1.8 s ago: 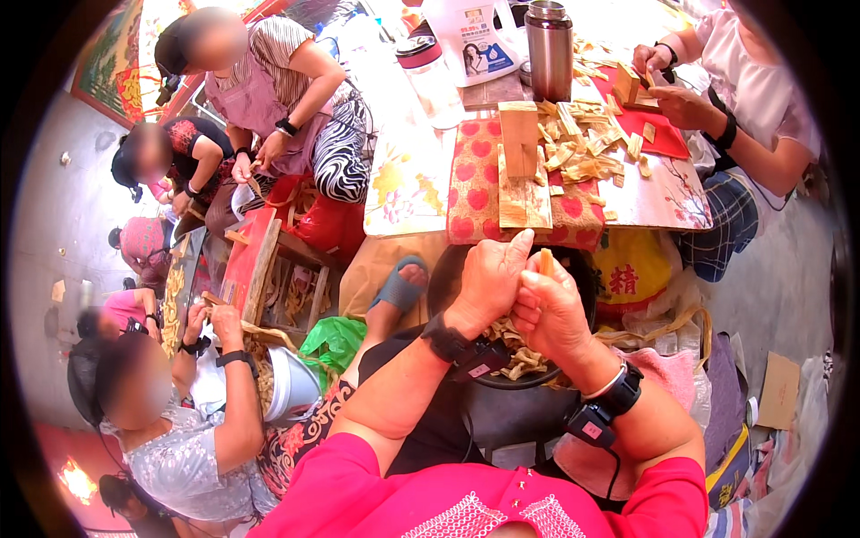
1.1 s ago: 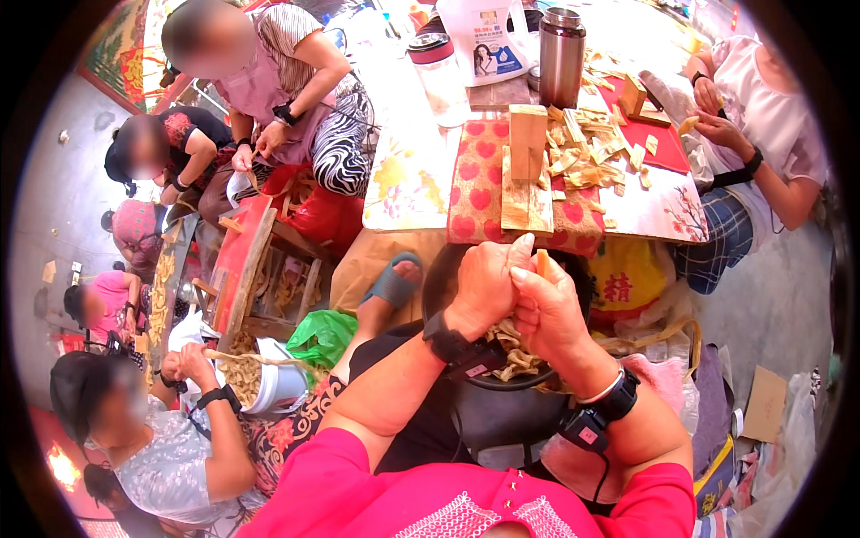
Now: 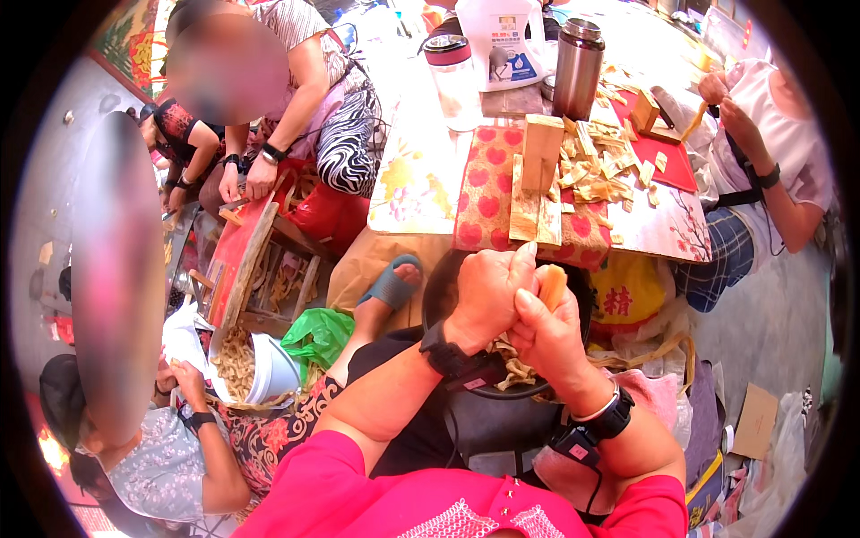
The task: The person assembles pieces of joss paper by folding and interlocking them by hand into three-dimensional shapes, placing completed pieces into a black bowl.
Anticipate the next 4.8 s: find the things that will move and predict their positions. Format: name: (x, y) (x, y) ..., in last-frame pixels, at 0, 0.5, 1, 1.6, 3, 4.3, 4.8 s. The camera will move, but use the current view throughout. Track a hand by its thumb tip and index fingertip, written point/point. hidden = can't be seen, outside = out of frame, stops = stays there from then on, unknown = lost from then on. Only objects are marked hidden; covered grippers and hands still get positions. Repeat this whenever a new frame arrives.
long tan paper-like strip: (551, 284) (566, 257) (520, 261) (557, 250) (543, 271) (554, 247) (559, 215)
left hand: (530, 245)/(523, 282) (550, 257)/(546, 240) (470, 175)/(499, 192) (532, 257)/(548, 237) (523, 262)/(521, 260) (527, 250)/(520, 245) (515, 229)/(507, 222)
right hand: (520, 292)/(534, 297) (586, 236)/(547, 261) (529, 272)/(523, 288) (543, 263)/(533, 256) (554, 277)/(537, 275) (573, 238)/(574, 249) (568, 204)/(569, 215)

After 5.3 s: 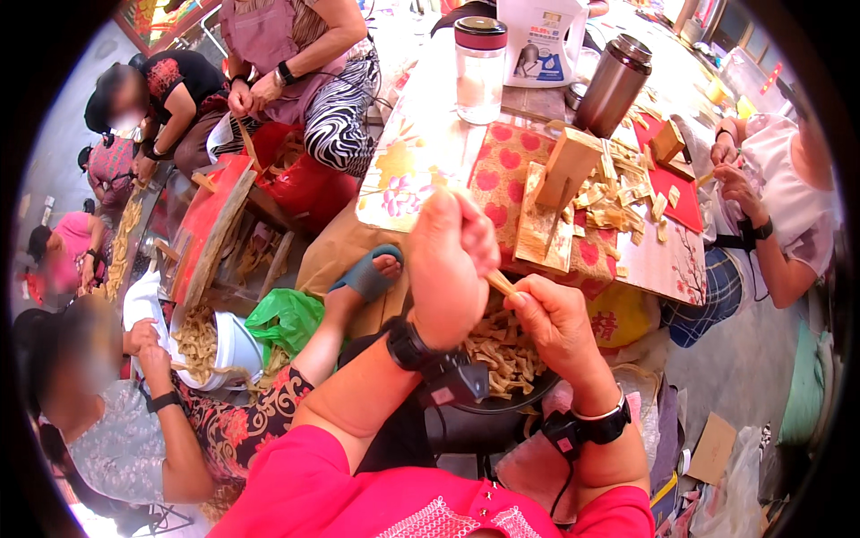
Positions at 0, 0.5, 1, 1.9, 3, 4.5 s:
long tan paper-like strip: (500, 282) (560, 274) (532, 293) (543, 295) (553, 230) (541, 315)
left hand: (435, 196)/(473, 220) (524, 288)/(544, 266) (517, 288)/(525, 284) (537, 296)/(523, 314) (529, 232)/(525, 227) (525, 295)/(536, 290)
right hand: (514, 293)/(512, 306) (544, 280)/(536, 285) (539, 293)/(535, 294) (555, 287)/(543, 285) (574, 235)/(572, 245) (551, 289)/(541, 302)

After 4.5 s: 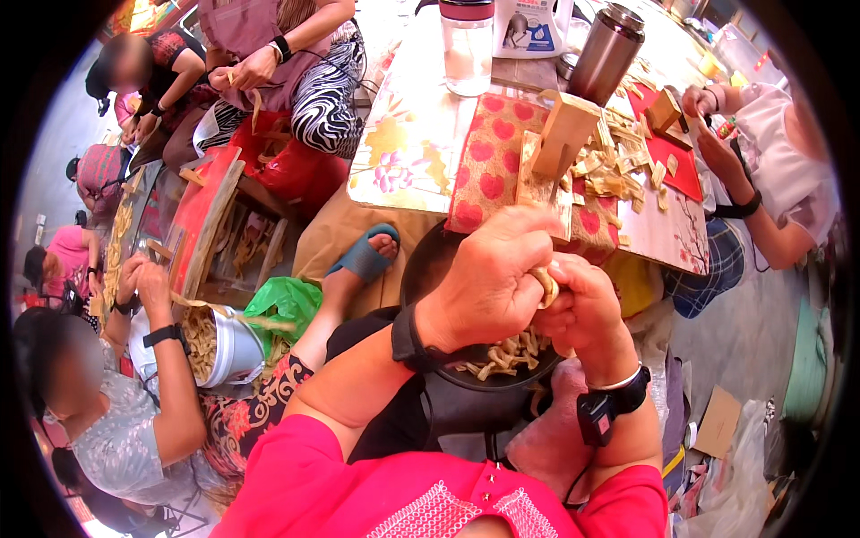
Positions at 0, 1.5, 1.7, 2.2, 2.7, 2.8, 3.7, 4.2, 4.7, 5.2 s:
long tan paper-like strip: (546, 285) (547, 279) (554, 209) (540, 234) (513, 257) (530, 257) (524, 272) (546, 268) (544, 281) (551, 191)
left hand: (528, 265)/(539, 259) (532, 285)/(524, 273) (537, 208)/(532, 201) (545, 235)/(545, 229) (486, 222)/(488, 206) (523, 243)/(524, 214) (511, 248)/(508, 246) (532, 275)/(510, 287) (536, 295)/(525, 285) (533, 190)/(525, 182)
right hand: (554, 258)/(545, 272) (560, 271)/(562, 277) (575, 213)/(577, 223) (537, 242)/(516, 246) (531, 270)/(514, 272) (538, 273)/(520, 267) (533, 286)/(520, 275) (559, 255)/(541, 265) (556, 273)/(554, 282) (576, 186)/(576, 193)

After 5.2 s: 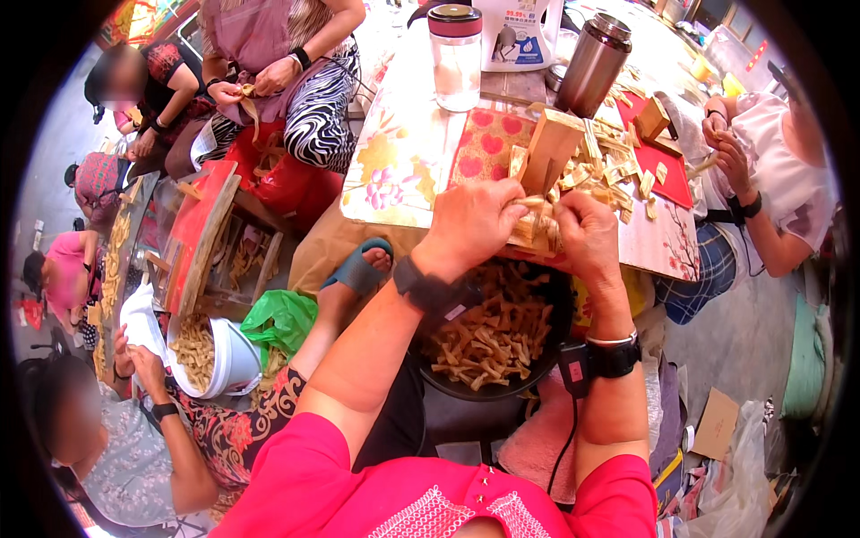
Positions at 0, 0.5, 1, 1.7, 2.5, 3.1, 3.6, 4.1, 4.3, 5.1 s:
long tan paper-like strip: (540, 206) (507, 251) (531, 258) (522, 283) (535, 269) (541, 267) (545, 208) (524, 240) (490, 256) (554, 254)
left hand: (522, 205)/(514, 198) (485, 204)/(518, 220) (527, 264)/(542, 232) (512, 272)/(514, 268) (515, 260)/(485, 291) (517, 272)/(513, 264) (519, 212)/(508, 205) (498, 202)/(538, 215) (396, 165)/(448, 187) (532, 275)/(548, 249)
right hand: (565, 200)/(565, 206) (519, 255)/(518, 279) (515, 271)/(514, 251) (530, 280)/(528, 279) (569, 273)/(558, 278) (556, 266)/(558, 272) (557, 206)/(564, 214) (529, 243)/(519, 262) (510, 271)/(509, 283) (538, 264)/(526, 256)

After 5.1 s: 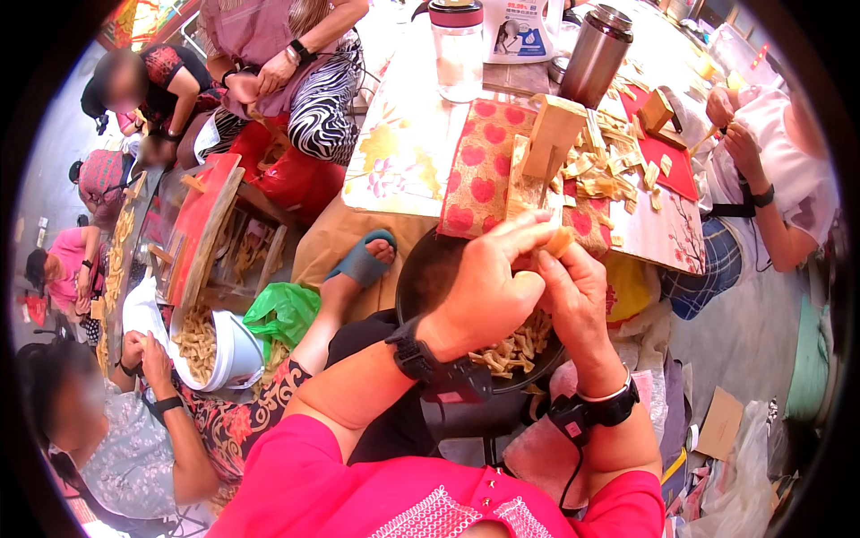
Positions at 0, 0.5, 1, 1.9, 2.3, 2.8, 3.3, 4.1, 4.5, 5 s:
long tan paper-like strip: (558, 242) (529, 268) (539, 255) (538, 273) (547, 192) (554, 229) (529, 250) (546, 232) (542, 281) (536, 259)
left hand: (535, 263)/(551, 237) (514, 259)/(516, 257) (525, 258)/(520, 248) (521, 283)/(516, 274) (523, 193)/(521, 186) (538, 248)/(526, 221) (469, 157)/(510, 201) (526, 249)/(544, 218) (516, 260)/(529, 256) (506, 248)/(509, 242)
right hand: (541, 252)/(529, 245) (534, 272)/(535, 275) (556, 257)/(544, 249) (556, 269)/(558, 276) (572, 196)/(573, 202) (568, 206)/(559, 220) (536, 257)/(532, 272) (526, 246)/(524, 235) (547, 255)/(540, 266) (557, 271)/(539, 261)

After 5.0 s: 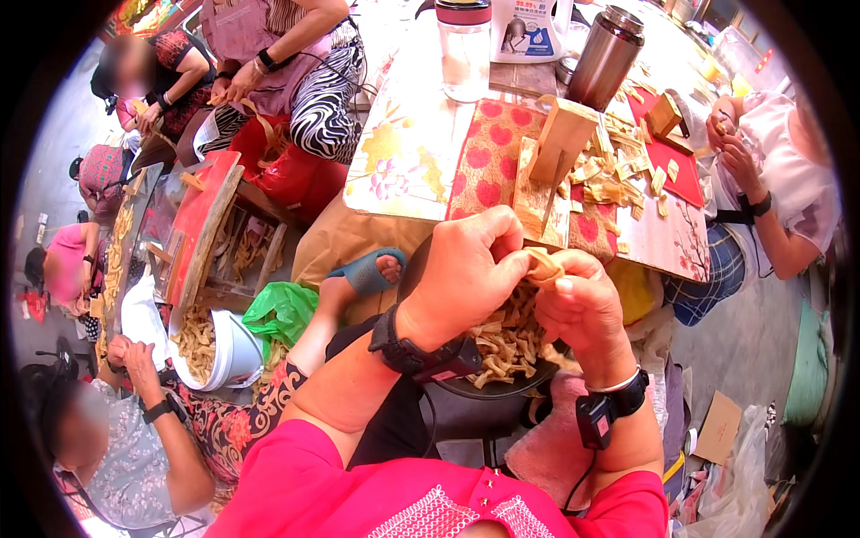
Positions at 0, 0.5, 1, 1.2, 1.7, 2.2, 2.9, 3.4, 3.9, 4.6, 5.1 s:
long tan paper-like strip: (542, 266) (546, 258) (539, 259) (540, 263) (555, 200) (544, 191) (568, 271) (502, 266) (552, 254) (548, 289) (531, 283)
left hand: (511, 254)/(514, 248) (539, 273)/(520, 282) (519, 231)/(505, 269) (531, 257)/(506, 290) (515, 194)/(509, 217) (504, 188)/(496, 215) (524, 263)/(512, 250) (439, 174)/(473, 195) (537, 267)/(557, 246) (523, 275)/(532, 274) (517, 264)/(518, 255)
right hand: (563, 279)/(545, 268) (569, 266)/(551, 254) (570, 270)/(567, 270) (568, 268)/(566, 269) (581, 208)/(575, 218) (570, 194)/(562, 205) (572, 226)/(557, 245) (511, 269)/(503, 291) (525, 263)/(523, 251) (555, 265)/(553, 292) (548, 284)/(534, 284)

